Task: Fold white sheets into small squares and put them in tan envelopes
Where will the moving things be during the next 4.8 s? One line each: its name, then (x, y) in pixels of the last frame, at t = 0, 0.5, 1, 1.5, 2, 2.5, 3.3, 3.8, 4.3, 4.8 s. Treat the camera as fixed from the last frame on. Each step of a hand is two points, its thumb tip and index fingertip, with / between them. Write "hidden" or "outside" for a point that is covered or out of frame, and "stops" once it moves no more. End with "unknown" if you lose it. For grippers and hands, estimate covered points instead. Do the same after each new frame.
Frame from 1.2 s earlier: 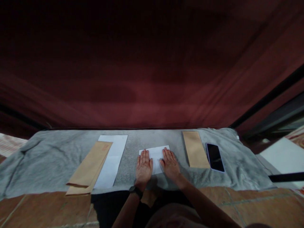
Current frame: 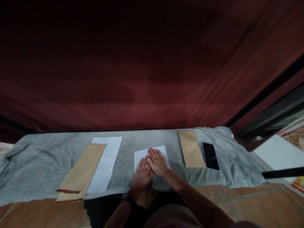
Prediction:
folded white paper sheet: (152, 161) (151, 161) (151, 162) (152, 162) (152, 162) (152, 161) (155, 152) (155, 161) stops
left hand: (151, 170)/(153, 161) (152, 168)/(151, 158) (141, 167)/(136, 157) (141, 168)/(135, 158) (136, 167)/(134, 159) (143, 166)/(140, 162) (144, 162)/(139, 157) (141, 163)/(139, 151) (157, 164)/(155, 154) (150, 164)/(148, 154)
right hand: (150, 159)/(149, 152) (157, 159)/(158, 149) (165, 162)/(166, 152) (159, 176)/(160, 164) (159, 177)/(158, 165) (157, 173)/(154, 161) (163, 157)/(162, 156) unknown

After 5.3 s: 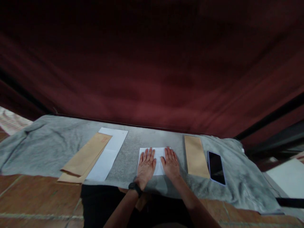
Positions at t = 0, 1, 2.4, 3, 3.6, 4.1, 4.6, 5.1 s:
left hand: (154, 161)/(154, 151) (159, 178)/(161, 164) (145, 175)/(150, 169) (145, 164)/(144, 158) (145, 163)/(142, 155) (149, 162)/(150, 155) (155, 161)/(151, 151) (151, 162)/(151, 151)
right hand: (163, 158)/(166, 150) (171, 158)/(171, 158) unknown

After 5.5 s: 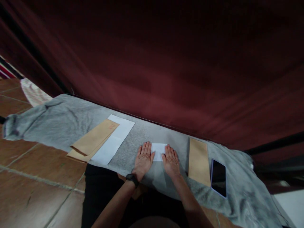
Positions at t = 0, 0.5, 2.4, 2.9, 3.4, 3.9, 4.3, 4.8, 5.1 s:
left hand: (153, 154)/(151, 145) (149, 153)/(146, 143) (149, 155)/(145, 142) (157, 158)/(158, 149) (158, 158)/(157, 148) stops
right hand: (164, 156)/(166, 147) (165, 156)/(167, 147) (171, 156)/(168, 151) (168, 161)/(166, 154) (168, 162)/(165, 154) (160, 157)/(161, 148) (163, 158)/(166, 149) (166, 160)/(168, 151) (166, 168)/(165, 158)

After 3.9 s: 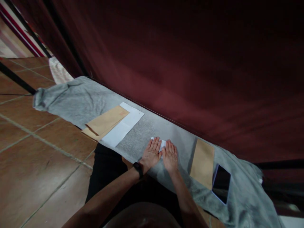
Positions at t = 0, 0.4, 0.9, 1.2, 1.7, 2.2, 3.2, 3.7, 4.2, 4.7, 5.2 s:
left hand: (162, 152)/(161, 142) (162, 152)/(161, 141) (162, 152)/(161, 141) (163, 153)/(162, 142) (172, 157)/(175, 149) (174, 152)/(175, 144) (169, 159)/(172, 151) (171, 152)/(173, 146) (157, 149)/(158, 139) (158, 152)/(157, 141) (159, 153)/(157, 141)
right hand: (164, 150)/(167, 142) (167, 152)/(171, 144) (170, 155)/(173, 146) (169, 162)/(169, 152) (169, 167)/(168, 158) (169, 167)/(168, 158) (170, 167)/(167, 158) (169, 167)/(168, 158) (170, 166)/(168, 158) (168, 152)/(170, 144) (171, 160)/(171, 151)

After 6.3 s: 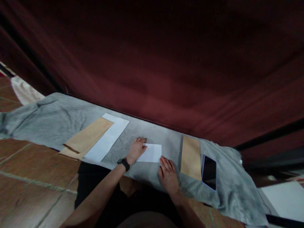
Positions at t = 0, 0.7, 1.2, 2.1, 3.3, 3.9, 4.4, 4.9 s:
folded white paper sheet: (150, 153) (155, 149) (155, 154) stops
left hand: (145, 146)/(147, 144) (142, 140)/(149, 144) (147, 154)/(143, 142) (149, 158)/(152, 152) (153, 161)/(150, 149) (150, 161)/(151, 149) (146, 164)/(146, 153) (146, 176)/(149, 167)
right hand: (161, 168)/(159, 159) (161, 158)/(157, 152) (166, 156)/(165, 154) (164, 161)/(163, 156) (156, 158)/(161, 149) (151, 161)/(154, 150) (155, 167)/(160, 156) (144, 160)/(143, 152)

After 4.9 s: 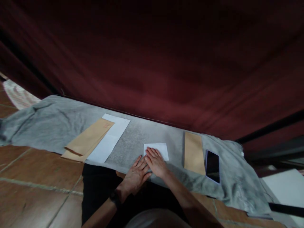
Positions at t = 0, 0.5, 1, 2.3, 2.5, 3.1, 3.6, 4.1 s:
tan envelope: (90, 137) (90, 137) (90, 137) (90, 137) (89, 137) (88, 138) (102, 138) (101, 138)
left hand: (151, 174)/(153, 165) (151, 173)/(154, 162) (157, 160)/(155, 149) (111, 142)/(107, 135) (92, 139)/(82, 135) (78, 141)/(75, 141) (99, 141)/(95, 141) (96, 143)/(90, 139)
right hand: (147, 158)/(145, 151) (157, 154)/(159, 145) (161, 156)/(164, 146) (155, 163)/(156, 152) stops

